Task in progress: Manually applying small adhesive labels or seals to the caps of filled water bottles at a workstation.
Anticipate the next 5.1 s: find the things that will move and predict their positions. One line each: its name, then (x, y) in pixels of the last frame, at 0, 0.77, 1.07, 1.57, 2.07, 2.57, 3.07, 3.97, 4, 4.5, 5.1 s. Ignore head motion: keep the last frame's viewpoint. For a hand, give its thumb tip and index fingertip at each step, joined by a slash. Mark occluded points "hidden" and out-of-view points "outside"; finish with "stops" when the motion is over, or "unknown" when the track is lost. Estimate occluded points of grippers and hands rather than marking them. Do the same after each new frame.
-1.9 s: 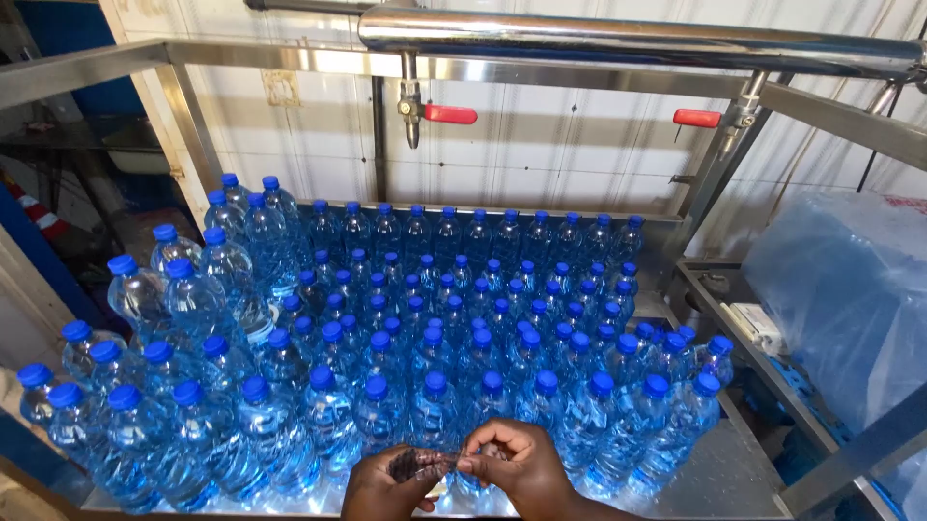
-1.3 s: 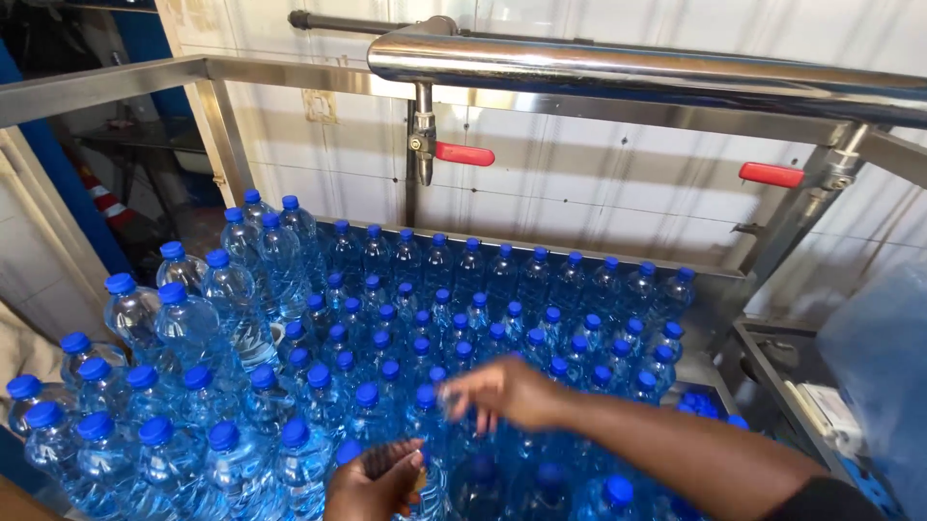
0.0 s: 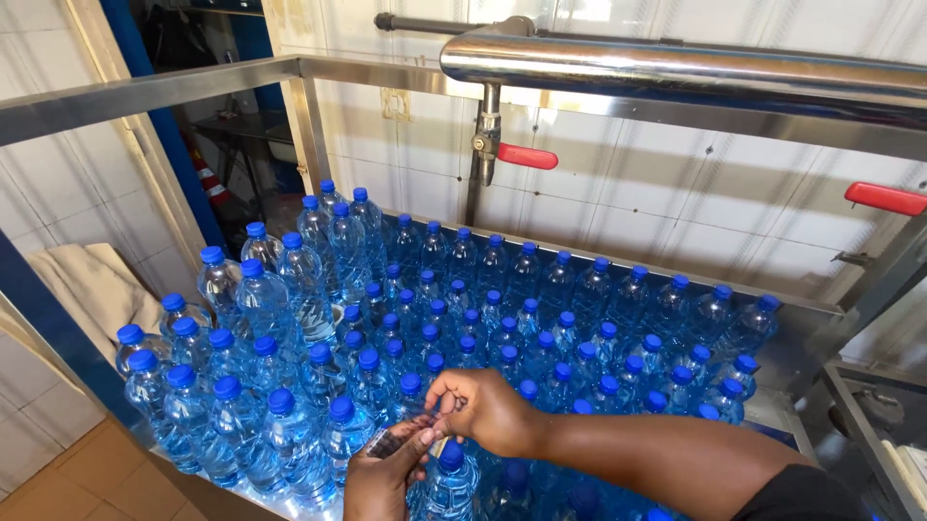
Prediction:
stack of clear printed cap seals: (397, 440) (397, 447) (397, 438) (388, 446) (392, 440) (415, 441) (417, 439) (429, 446) (427, 448) (439, 498) (448, 518)
clear plastic cap seal: hidden (442, 424) (439, 435) (530, 303) hidden hidden hidden hidden hidden hidden hidden
clear plastic cap seal: hidden hidden hidden hidden (446, 429) (452, 426) (509, 376) hidden hidden hidden hidden
left hand: (427, 427)/(428, 422) (431, 432)/(430, 432) (428, 426)/(435, 423) (430, 430)/(426, 420) (433, 426)/(430, 430) (452, 434)/(448, 438) (459, 436)/(463, 445) (439, 425)/(449, 424) (442, 428)/(448, 427) (480, 503)/(469, 509) (478, 515)/(485, 514)
right hand: (428, 426)/(429, 412) (440, 409)/(435, 422) (460, 428)/(429, 429) (533, 299)/(523, 304) (507, 311)/(518, 278) (454, 416)/(458, 417) (508, 371)/(500, 373) (532, 408)/(505, 367) (526, 397)/(502, 359) (470, 520)/(485, 511) outside

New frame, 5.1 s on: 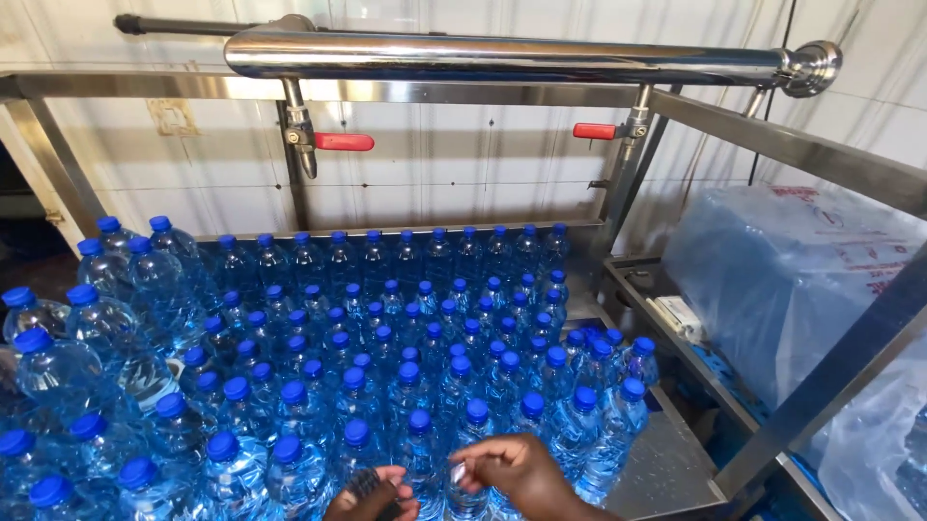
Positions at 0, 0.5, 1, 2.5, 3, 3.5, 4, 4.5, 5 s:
stack of clear printed cap seals: (371, 493) (388, 446) (386, 453) (443, 407) (428, 430) (430, 427) (442, 432) (485, 450) (418, 465)
clear plastic cap seal: (459, 472) (453, 312) (411, 322) hidden hidden hidden hidden hidden hidden
clear plastic cap seal: hidden hidden hidden (482, 365) (440, 355) hidden hidden hidden hidden
left hand: (397, 475)/(403, 473) (393, 435)/(401, 420) (381, 442)/(386, 426) (466, 392)/(459, 391) (432, 411)/(432, 410) (431, 416)/(432, 409) (463, 414)/(460, 410) (514, 439)/(514, 443) (448, 456)/(450, 451)
right hand: (470, 457)/(453, 455) (451, 315)/(444, 315) (413, 331)/(406, 323) (490, 351)/(471, 362) (438, 354)/(433, 355) (453, 362)/(425, 345) (490, 394)/(462, 360) (522, 446)/(525, 443) (493, 368)/(475, 374)

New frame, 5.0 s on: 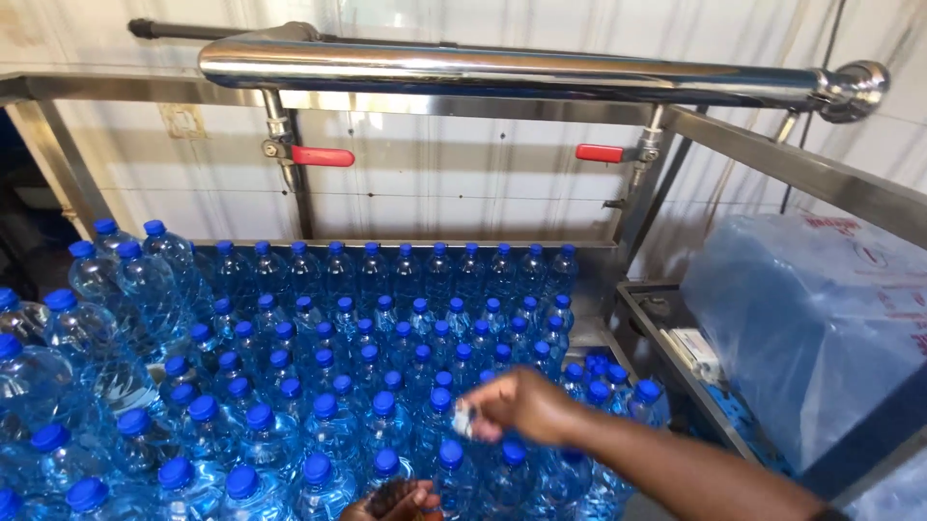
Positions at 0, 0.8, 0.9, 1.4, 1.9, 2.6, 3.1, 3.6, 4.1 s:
stack of clear printed cap seals: (394, 499) (341, 480) (340, 476) (339, 478) (347, 466) (327, 458) (319, 470) (325, 475) (329, 473)
clear plastic cap seal: (463, 418) (406, 321) (403, 323) (415, 319) hidden hidden hidden hidden hidden
left hand: (427, 492)/(430, 486) (348, 458)/(365, 452) (342, 459)/(358, 449) (333, 470)/(350, 450) (338, 460)/(352, 445) (336, 441)/(336, 432) (344, 446)/(348, 448) (336, 449)/(346, 449) (334, 451)/(345, 453)
right hand: (479, 403)/(460, 407) (407, 315)/(402, 315) (406, 322)/(401, 318) (411, 324)/(408, 321) (399, 323)/(394, 314) (344, 424)/(347, 422) (362, 438)/(348, 445) (422, 308)/(421, 314) (398, 320)/(399, 294)

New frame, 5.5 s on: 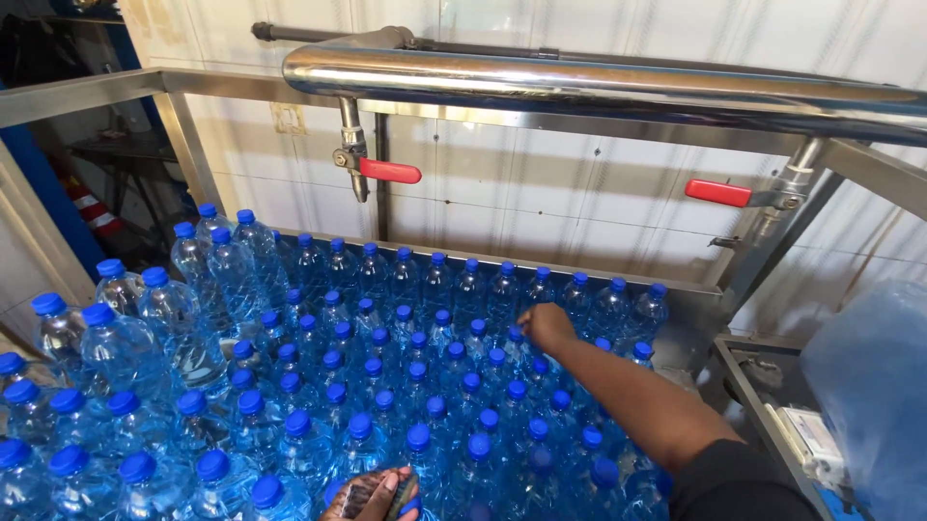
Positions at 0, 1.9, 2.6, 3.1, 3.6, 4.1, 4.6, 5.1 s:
stack of clear printed cap seals: (377, 495) outside (485, 510) outside outside outside outside outside
left hand: (395, 470)/(405, 475) outside (491, 483)/(489, 477) (501, 502)/(494, 493) (522, 505)/(509, 495) (521, 515)/(505, 504) (519, 515)/(510, 516) (523, 510)/outside
right hand: (524, 324)/(515, 327) outside (533, 420)/(518, 417) (553, 440)/(513, 410) (541, 486)/(535, 486) (517, 365)/(507, 364) (508, 396)/(483, 378) outside

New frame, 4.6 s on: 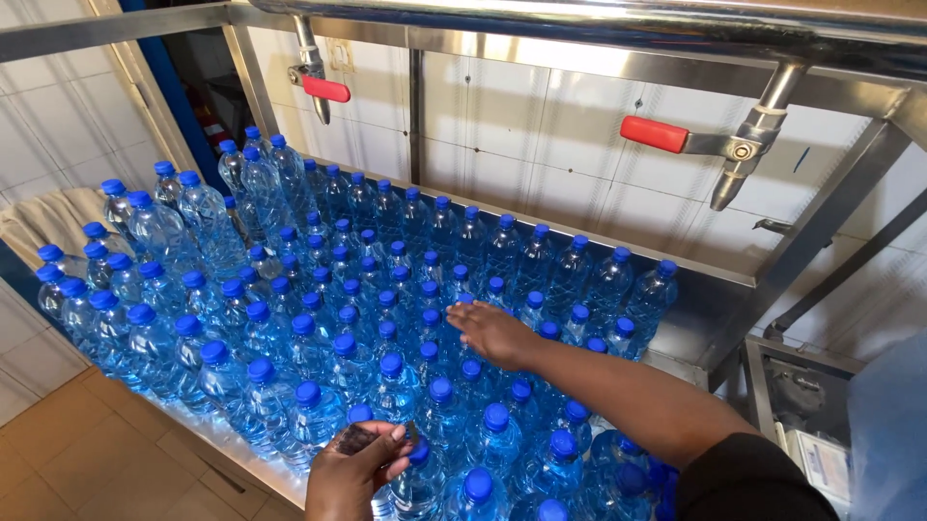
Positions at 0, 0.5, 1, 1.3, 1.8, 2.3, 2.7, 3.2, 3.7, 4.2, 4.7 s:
stack of clear printed cap seals: (374, 439) (371, 438) (377, 440) (375, 443) (369, 448) (368, 451) (368, 454) (353, 444) (372, 444) (372, 447) (380, 452)
clear plastic cap seal: hidden hidden (419, 434) (417, 450) (459, 287) (465, 287) hidden hidden hidden hidden hidden
clear plastic cap seal: hidden hidden hidden hidden hidden hidden hidden hidden (419, 416) (434, 392) (507, 313)
left hand: (401, 428)/(398, 428) (412, 426)/(397, 448) (421, 445)/(413, 437) (415, 440)/(410, 431) (376, 427)/(396, 423) (371, 440)/(388, 425) (372, 436)/(378, 433) (389, 434)/(388, 442) (414, 440)/(411, 424) (406, 434)/(410, 436) (387, 423)/(404, 440)
right hand: (460, 337)/(445, 317) (411, 458)/(402, 435) (416, 426)/(417, 419) (419, 448)/(412, 440) (461, 282)/(452, 280) (463, 289)/(461, 293) (456, 312)/(447, 287) (391, 444)/(380, 430) (409, 406)/(406, 401) (437, 385)/(433, 380) (512, 316)/(508, 310)

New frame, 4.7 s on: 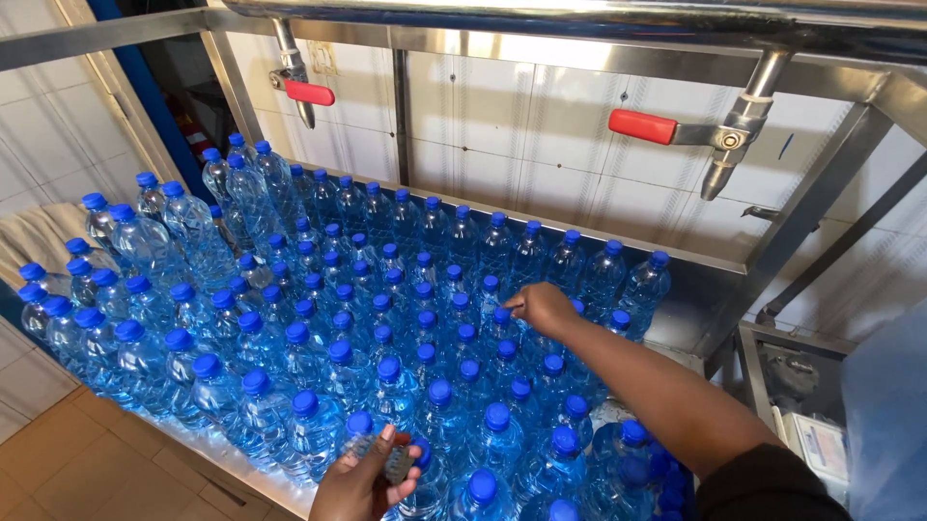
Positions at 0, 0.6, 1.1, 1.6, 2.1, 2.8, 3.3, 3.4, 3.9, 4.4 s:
stack of clear printed cap seals: (382, 456) (393, 448) (394, 448) (390, 445) (386, 449) (387, 460) (403, 459) (404, 460) (410, 469) outside
left hand: (389, 427)/(407, 443) (392, 432)/(398, 434) (395, 432)/(397, 430) (412, 437)/(413, 430) (415, 442)/(416, 430) (415, 464)/(419, 456) (413, 461)/(424, 452) (407, 463)/(421, 452) (422, 474)/(429, 475) outside
right hand: (510, 314)/(505, 308) (483, 330)/(482, 286) (470, 333)/(471, 291) (420, 424)/(404, 413) (419, 432)/(410, 423) (517, 289)/(510, 284) (520, 288)/(523, 277) (508, 297)/(510, 275) (466, 412)/(465, 356) outside

